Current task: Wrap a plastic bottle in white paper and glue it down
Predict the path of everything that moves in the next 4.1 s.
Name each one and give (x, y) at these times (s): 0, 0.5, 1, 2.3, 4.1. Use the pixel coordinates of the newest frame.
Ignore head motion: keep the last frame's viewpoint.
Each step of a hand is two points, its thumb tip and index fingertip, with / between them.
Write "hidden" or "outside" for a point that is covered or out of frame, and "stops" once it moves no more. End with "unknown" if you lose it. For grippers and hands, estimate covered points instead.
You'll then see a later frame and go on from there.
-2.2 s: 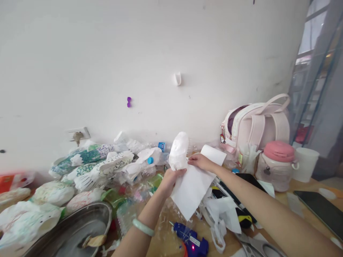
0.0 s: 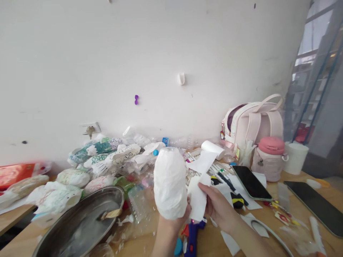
paper-covered plastic bottle: (170, 183) (158, 182) (167, 184) (171, 185) (171, 183)
white paper sheet: (198, 197) (194, 202) (195, 232) (197, 226) (194, 217)
left hand: (190, 207)/(184, 201) (184, 200)/(179, 190) (192, 211)/(188, 206) (187, 208)/(184, 200) (193, 213)/(192, 204)
right hand: (197, 182)/(195, 188) (185, 221)/(186, 211) (192, 205)/(189, 206) (191, 206)/(195, 211) (193, 204)/(196, 211)

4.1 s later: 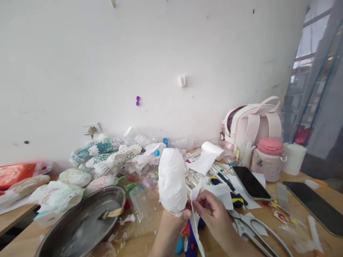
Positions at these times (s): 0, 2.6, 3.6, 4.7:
paper-covered plastic bottle: (173, 181) (174, 182) (166, 179) (151, 175)
white paper sheet: (195, 214) (195, 228) (201, 220) (208, 211)
left hand: (195, 209)/(193, 202) (186, 204)/(180, 206) (185, 198)/(180, 188) (173, 191)/(166, 190)
right hand: (194, 201)/(197, 209) (193, 200)/(190, 195) (194, 196)/(198, 199) (202, 187)/(202, 188)

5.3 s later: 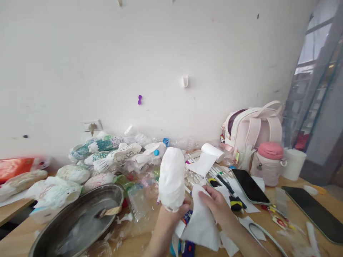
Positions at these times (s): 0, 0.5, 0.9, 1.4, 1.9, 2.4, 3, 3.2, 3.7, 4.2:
paper-covered plastic bottle: (172, 179) (173, 181) (164, 184) (164, 182) (146, 178) (140, 177) (151, 180) (164, 181) (182, 182) (171, 178)
white paper sheet: (202, 221) (197, 218) (193, 216) (192, 214) (189, 195) (187, 184) (194, 204) (204, 216) (206, 229) (204, 223)
torn white paper strip: (180, 228) (181, 233) (182, 228) (179, 235) (170, 222) (167, 218) (180, 237) (181, 237) (181, 244) (180, 243)
left hand: (190, 206)/(187, 205) (191, 210)/(186, 209) (184, 205)/(183, 203) (184, 205)/(183, 207) (171, 194)/(167, 193) (167, 192)/(161, 188) (179, 203)/(175, 207) (186, 205)/(184, 204) (197, 215)/(192, 203) (188, 206)/(184, 195)
right hand: (198, 191)/(197, 195) (198, 194)/(200, 185) (192, 218)/(193, 215) (199, 203)/(199, 211) (208, 187)/(209, 197) (214, 180)/(215, 188) (200, 187)/(203, 179) (208, 181)/(206, 189) (200, 190)/(201, 203) (205, 184)/(209, 196)

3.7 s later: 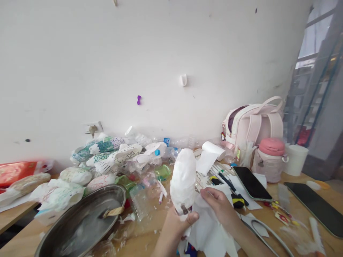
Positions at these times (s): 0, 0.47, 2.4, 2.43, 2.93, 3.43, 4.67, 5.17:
paper-covered plastic bottle: (183, 181) (172, 178) (189, 187) (189, 188) (198, 195) (199, 192) (190, 184) (194, 187)
white paper sheet: (208, 227) (205, 221) (232, 187) (231, 187) (206, 202) (200, 203) (194, 195) (195, 195)
torn white paper strip: (183, 243) (182, 241) (187, 247) (187, 249) (198, 248) hidden hidden hidden
left hand: (198, 213)/(194, 202) (189, 205)/(185, 194) (201, 212)/(198, 224) (202, 213)/(198, 224) (217, 234)/(209, 225) (210, 224)/(198, 233) (189, 203)/(193, 227) (195, 208)/(198, 210)
right hand: (200, 188)/(202, 201) (206, 182)/(210, 194) (236, 172)/(236, 173) (235, 173)/(234, 175) (209, 199)/(206, 207) (206, 230)/(187, 208) (207, 205)/(198, 190) (201, 205)/(196, 182)

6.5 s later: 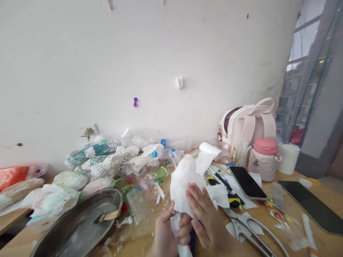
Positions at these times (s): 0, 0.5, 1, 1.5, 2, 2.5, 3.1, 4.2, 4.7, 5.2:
paper-covered plastic bottle: (184, 186) (183, 184) (175, 180) (188, 186) (197, 194) (200, 199) (193, 196) (203, 187) (193, 192) (191, 190)
white paper sheet: (186, 190) (185, 188) (175, 187) (190, 198) (200, 206) (202, 209) (194, 206) (201, 193) (191, 199) (186, 194)
torn white paper strip: (181, 244) (182, 248) (185, 247) (185, 251) (189, 246) hidden hidden hidden hidden hidden
left hand: (176, 201)/(178, 227) (174, 202)/(177, 229) (168, 201)/(177, 225) (176, 211)/(185, 234) (188, 221)/(201, 236) (193, 224)/(204, 246) (181, 214)/(182, 248) (171, 191)/(175, 198) (200, 221)/(196, 201) unknown
right hand: (192, 220)/(186, 194) (189, 228)/(179, 203) (193, 212)/(183, 204) (206, 190)/(193, 186) (210, 183)/(206, 188) unknown

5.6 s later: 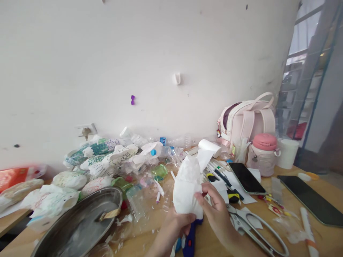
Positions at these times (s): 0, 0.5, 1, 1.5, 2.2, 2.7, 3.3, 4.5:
paper-covered plastic bottle: (188, 186) (187, 187) (185, 187) (185, 188) (176, 183) (181, 186) (184, 183) (191, 188)
white paper sheet: (188, 198) (188, 197) (186, 196) (186, 198) (177, 192) (182, 196) (183, 193) (190, 196)
left hand: (194, 216)/(192, 226) (193, 216)/(189, 228) (191, 220)/(183, 229) (191, 225)/(192, 237) (184, 216)/(181, 227) (189, 223)/(187, 231) unknown
right hand: (197, 192)/(199, 199) (196, 214)/(192, 193) (190, 213)/(190, 180) (195, 211)/(177, 204) (188, 197)/(178, 201) (191, 208)/(179, 203) (189, 210)/(181, 191) (203, 186)/(189, 182)

